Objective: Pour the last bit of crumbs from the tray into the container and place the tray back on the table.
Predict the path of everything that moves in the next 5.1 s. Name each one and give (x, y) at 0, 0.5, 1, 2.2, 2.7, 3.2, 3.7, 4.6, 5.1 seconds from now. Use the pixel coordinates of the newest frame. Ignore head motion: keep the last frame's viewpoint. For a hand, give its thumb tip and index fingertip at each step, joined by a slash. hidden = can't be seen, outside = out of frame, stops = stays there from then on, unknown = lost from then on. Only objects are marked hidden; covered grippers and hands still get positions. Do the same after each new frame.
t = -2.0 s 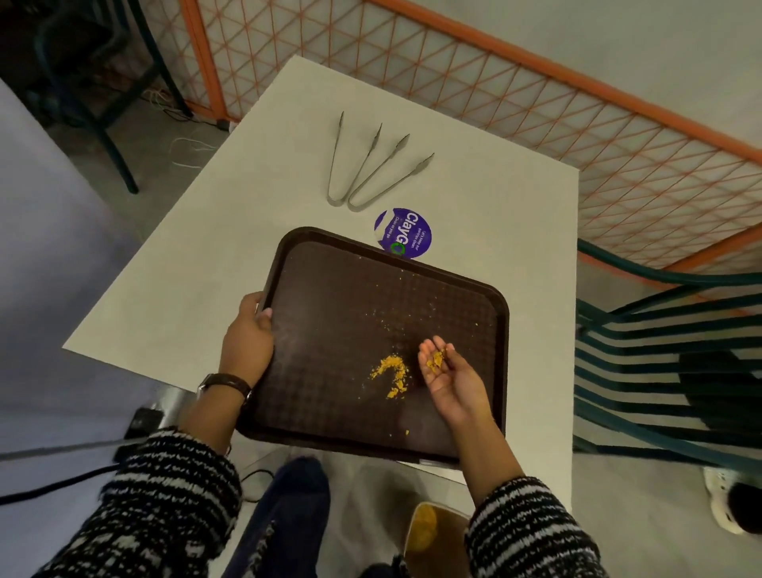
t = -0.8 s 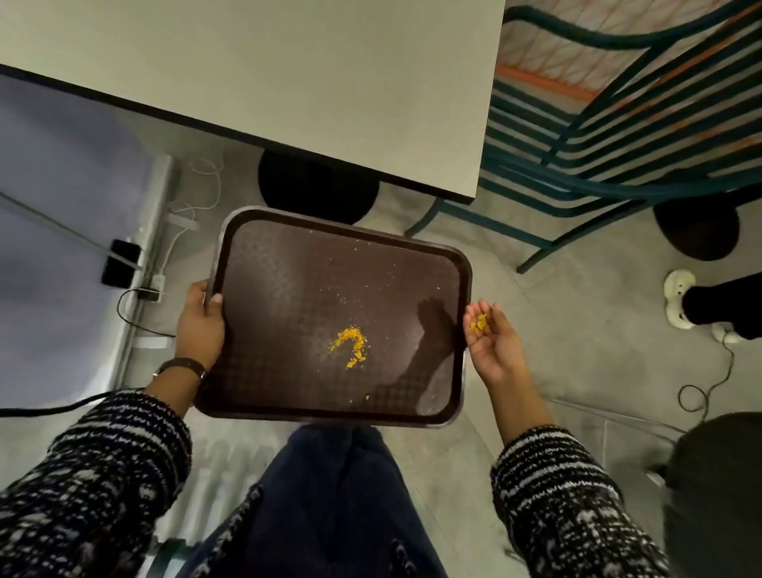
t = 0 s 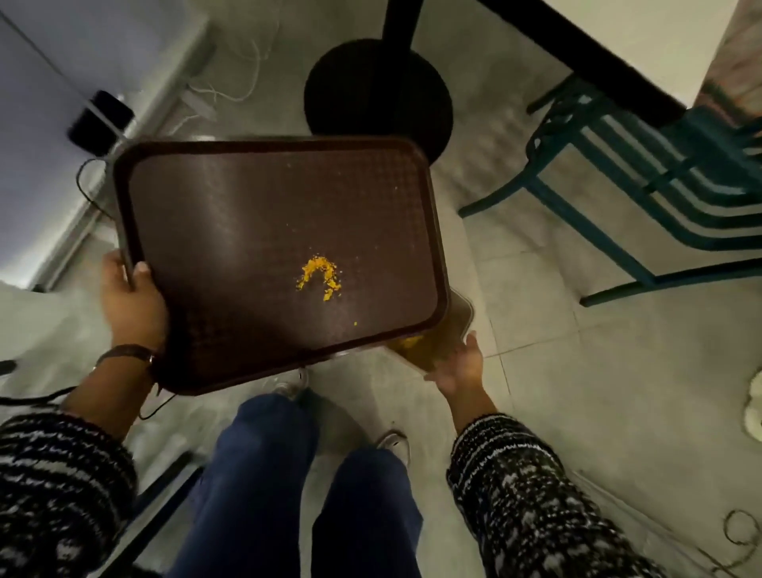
brown plastic tray: (283, 256) (342, 297) (408, 343) (446, 355) (445, 349) (557, 418) hidden outside outside
left hand: (141, 267)/(144, 262) (234, 331)/(214, 302) (399, 404)/(368, 363) (425, 309)/(425, 292) (402, 272)/(417, 268) (220, 109)/(233, 119) unknown
right hand: (467, 332)/(436, 328) (355, 424)/(342, 423) (431, 467)/(417, 454) (458, 472)/(451, 471) (473, 471)/(456, 463) (703, 480)/(628, 459) unknown

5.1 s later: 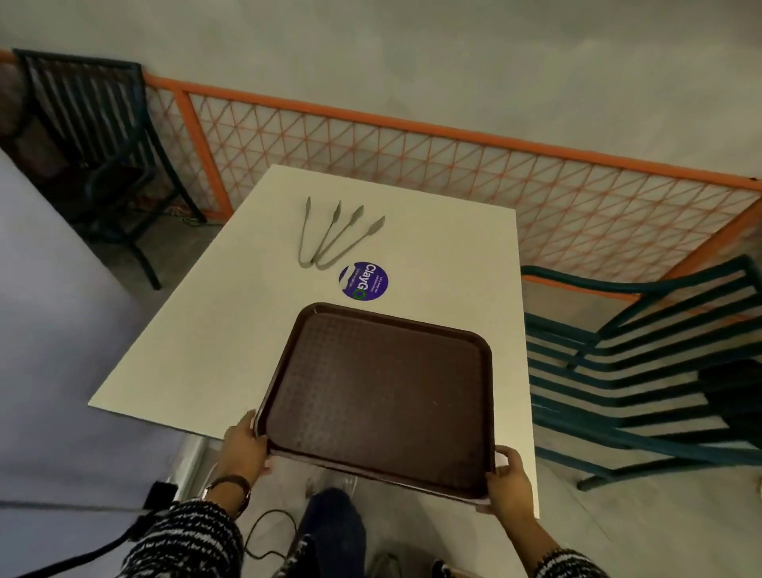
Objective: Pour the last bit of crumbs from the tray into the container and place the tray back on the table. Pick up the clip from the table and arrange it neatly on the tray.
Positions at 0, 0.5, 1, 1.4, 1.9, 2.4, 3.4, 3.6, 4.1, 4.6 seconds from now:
brown plastic tray: (381, 397) (402, 322) (422, 277) (429, 251) (429, 244) stops
metal tongs: (348, 240) (348, 240) (348, 240) (348, 240) (348, 240) (348, 240) (340, 226) (350, 226) (410, 270) (447, 255)
metal tongs: (316, 234) (316, 234) (316, 234) (316, 234) (316, 234) (316, 234) (316, 234) (316, 234) (311, 233) (347, 238)
left hand: (261, 439)/(265, 419) (303, 333)/(305, 319) (333, 289)/(331, 280) (348, 268)/(345, 258) (349, 259)/(347, 250) (326, 247)/(332, 240) (267, 260)/(276, 250) (287, 248)/(286, 241) (302, 248)/(300, 248) (337, 251)/(331, 244)
right hand: (490, 477)/(493, 452) (493, 408)/(497, 385) (504, 339)/(510, 324) (509, 300)/(511, 287) (503, 292)/(509, 284) (471, 270)/(475, 264) (339, 238)/(341, 231) (350, 238)/(349, 233) (415, 285)/(421, 269) (453, 270)/(458, 256)

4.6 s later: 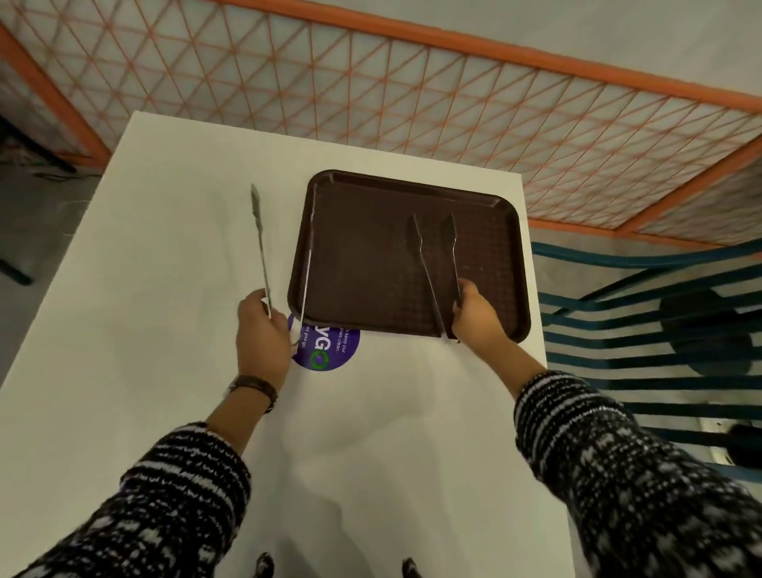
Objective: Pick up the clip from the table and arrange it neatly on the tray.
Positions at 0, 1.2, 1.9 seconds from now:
metal tongs: (442, 279) (458, 265) (458, 266)
metal tongs: (286, 272) (351, 294) (380, 247)
left hand: (273, 309)/(261, 291) (339, 335)/(329, 315) (369, 274)/(362, 261)
right hand: (455, 309)/(458, 280) (463, 302)/(469, 285) (484, 292)/(499, 275)

